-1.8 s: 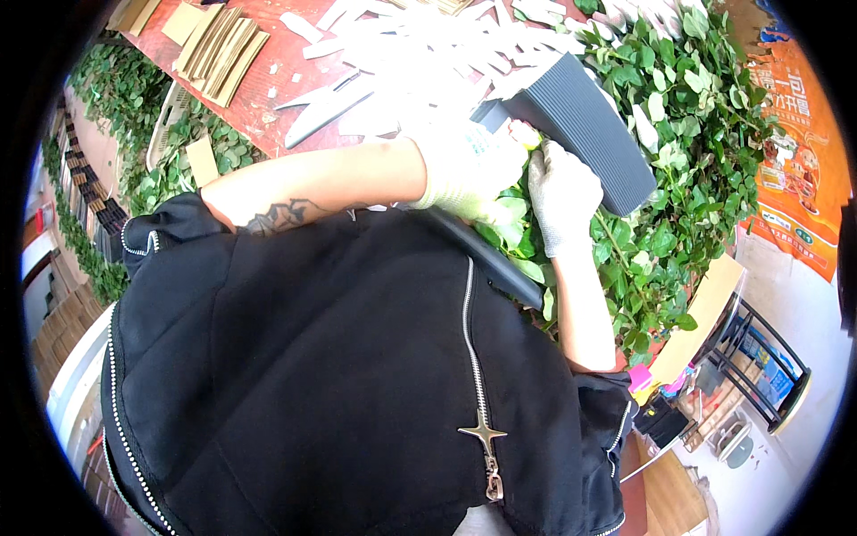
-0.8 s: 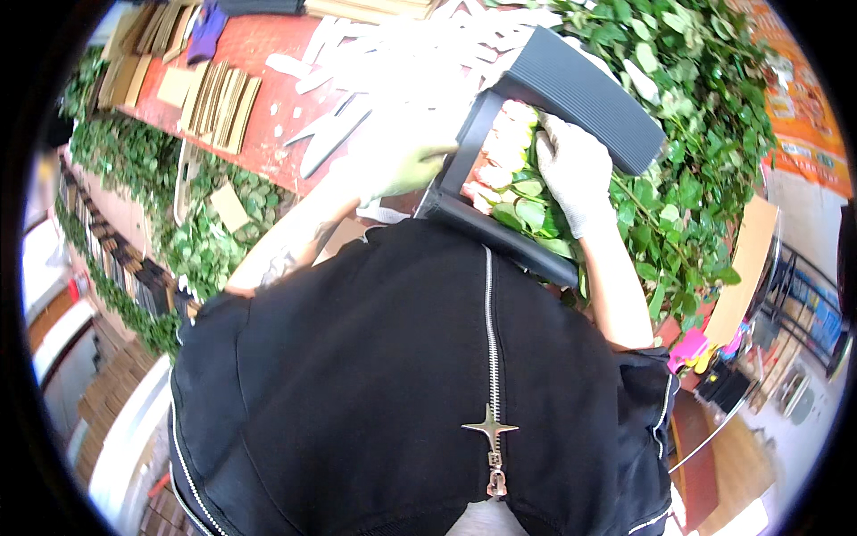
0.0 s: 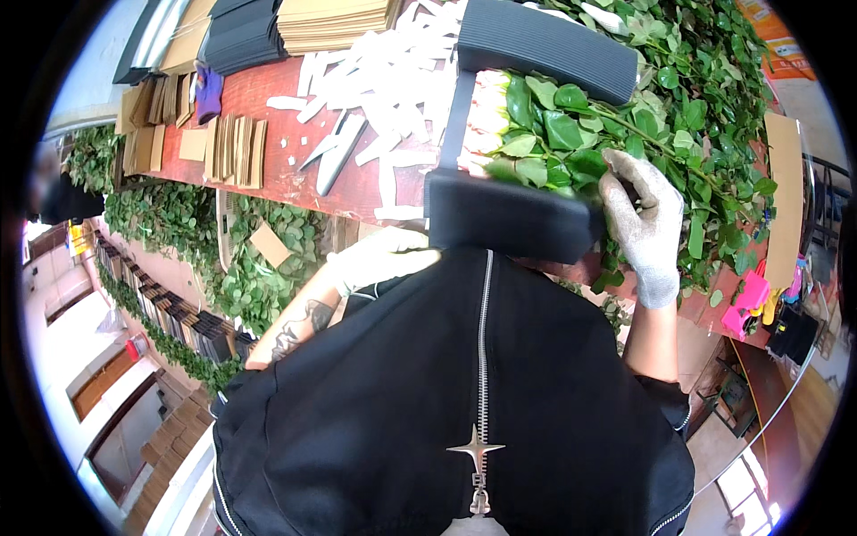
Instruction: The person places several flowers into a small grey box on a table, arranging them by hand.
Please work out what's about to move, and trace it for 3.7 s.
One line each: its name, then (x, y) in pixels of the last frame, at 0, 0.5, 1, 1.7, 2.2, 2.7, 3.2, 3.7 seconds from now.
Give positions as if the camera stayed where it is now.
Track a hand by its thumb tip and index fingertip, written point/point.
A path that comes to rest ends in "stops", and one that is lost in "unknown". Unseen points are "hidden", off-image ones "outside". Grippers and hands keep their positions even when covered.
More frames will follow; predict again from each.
dark grey corrugated wrapping sheet: (529, 147) (503, 166) (514, 171) (521, 127) (532, 124) (520, 128) (526, 126) (531, 122)
silver plier stapler: (335, 149) (335, 149) (335, 149) (335, 149) (335, 149) (343, 147) (351, 146) (340, 86)
left hand: (435, 259)/(431, 268) (429, 112)/(435, 81) (464, 103)/(481, 81) (426, 81)/(436, 70) (485, 89)/(459, 107) (384, 135)/(360, 99) (337, 170)/(368, 139) (315, 94)/(319, 56)
right hand: (606, 184)/(609, 160) (525, 293)/(488, 233) (536, 293)/(491, 250) (591, 122)/(594, 109) (512, 162)/(496, 104) (513, 152)/(501, 94) (507, 152)/(494, 95) (507, 152)/(494, 95)

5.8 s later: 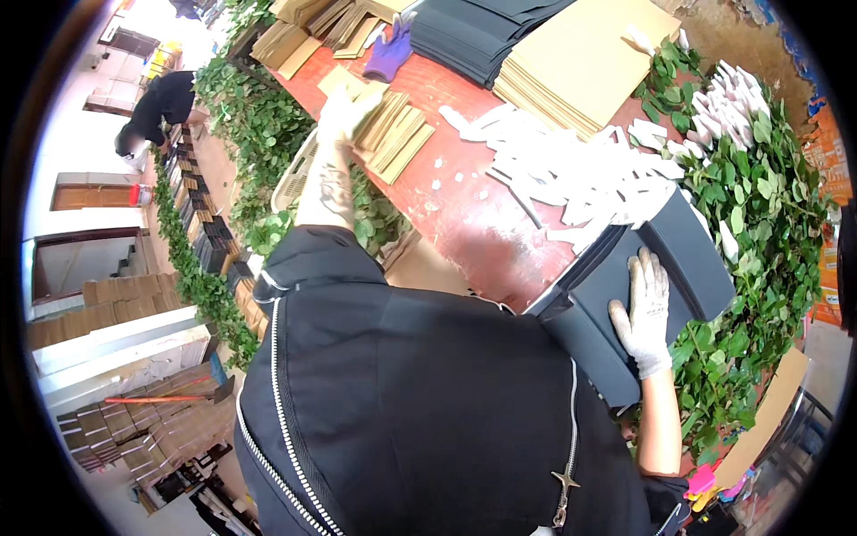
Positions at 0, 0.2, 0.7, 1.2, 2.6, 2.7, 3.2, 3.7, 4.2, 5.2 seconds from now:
dark grey corrugated wrapping sheet: (629, 292) (633, 292) (637, 293) (663, 292) stops
small brown cardboard piece: (367, 110) (372, 100) (451, 55) (644, 304) (656, 296) stops
bunch of leafy roses with netted buds: hidden hidden hidden hidden (741, 281) (738, 277) hidden (765, 221) hidden (767, 169)
left hand: (400, 100)/(373, 83) (384, 111)/(349, 93) (437, 78)/(457, 76) (586, 311)/(588, 288) (591, 335)/(608, 324) (619, 324)/(634, 311) (707, 182)/(711, 151) (747, 170)/(749, 175) (771, 132)/(769, 123) (730, 87)/(724, 72)
right hand: (616, 301)/(636, 257) (618, 307)/(639, 262) (621, 302)/(648, 258) (649, 295)/(641, 308) (739, 276)/(743, 261) (738, 276)/(740, 263) unknown

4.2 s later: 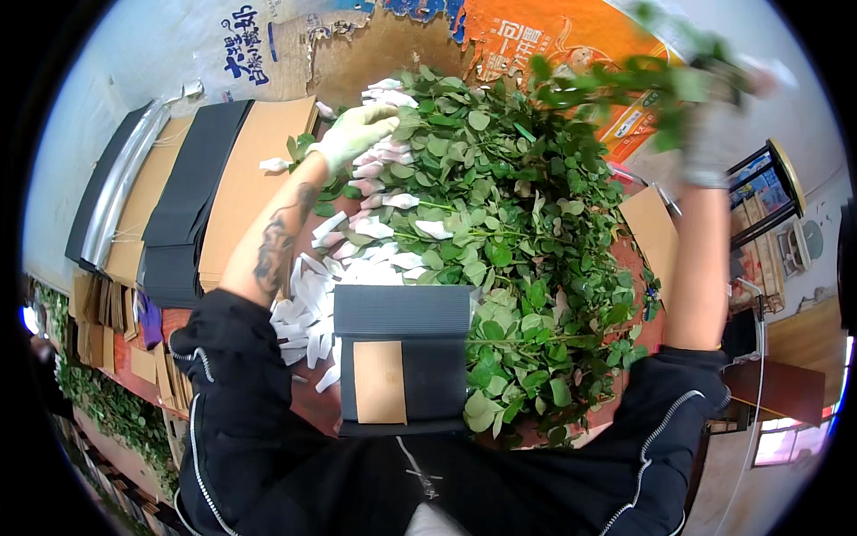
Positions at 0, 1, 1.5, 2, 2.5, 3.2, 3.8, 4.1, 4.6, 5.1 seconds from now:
bunch of leafy roses with netted buds: (676, 83) (459, 135) (582, 111) (744, 276) (759, 312) (452, 382) (432, 388) (438, 377) stops
white foam net sleeve: hidden hidden hidden hidden hidden (383, 397) (383, 410) (379, 413) (373, 411) (373, 408)
left hand: (405, 123)/(408, 113) (326, 148)/(329, 130) (369, 169)/(380, 153) (435, 228)/(446, 208) (305, 352)/(317, 317) (364, 400)/(372, 367) (372, 412)/(378, 400) (367, 415)/(374, 401) (358, 401)/(363, 386) (370, 345)/(364, 333)
right hand: (715, 75)/(708, 63) (440, 141)/(450, 117) (582, 105)/(602, 82) (782, 281)/(786, 268) (754, 331)/(769, 301) (435, 383)/(437, 360) (459, 369)/(443, 356) (412, 407)/(411, 400) (390, 398)/(380, 382) (411, 409)/(404, 395)

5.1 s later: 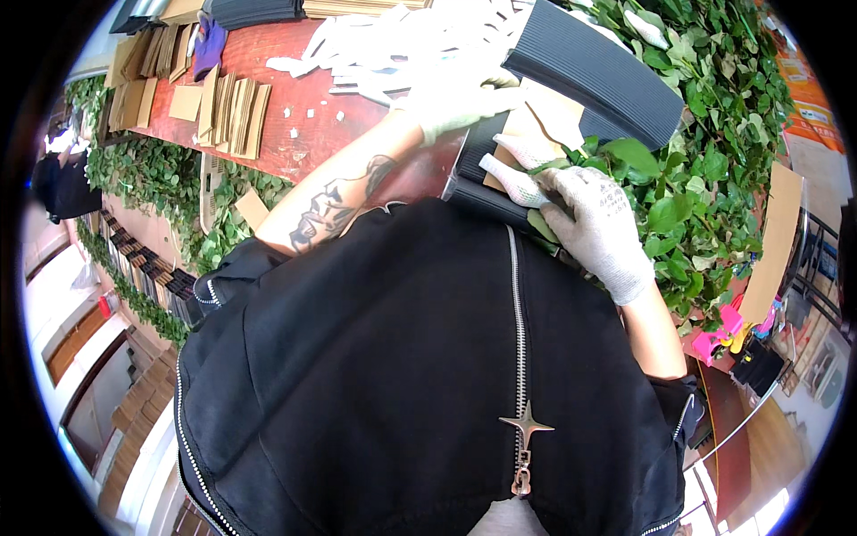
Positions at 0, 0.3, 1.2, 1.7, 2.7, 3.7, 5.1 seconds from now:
white foam net sleeve: (516, 182) (514, 183) (507, 181) (500, 180) (492, 178) (279, 131) (279, 131)
left hand: (523, 102)/(510, 88) (523, 105)/(517, 94) (513, 124)/(495, 129) (510, 130)/(493, 130) (467, 171)/(468, 151) (495, 220)/(521, 206) (479, 130)/(486, 115)
right hand: (546, 207)/(546, 184) (552, 205)/(550, 185) (547, 196)/(548, 193) (543, 198)/(540, 190) (528, 204)/(531, 185) (551, 174)/(545, 149) (545, 178)/(540, 155)

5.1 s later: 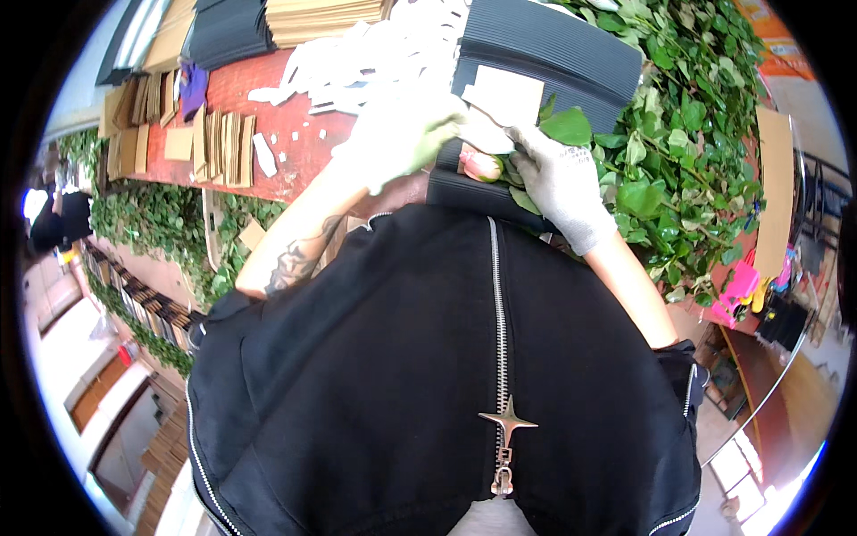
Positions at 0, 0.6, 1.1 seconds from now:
left hand: (445, 124)/(449, 108) (476, 225)/(488, 175) (491, 216)/(500, 164)
right hand: (518, 157)/(508, 135) (513, 160)/(498, 140) (528, 132)/(518, 112)

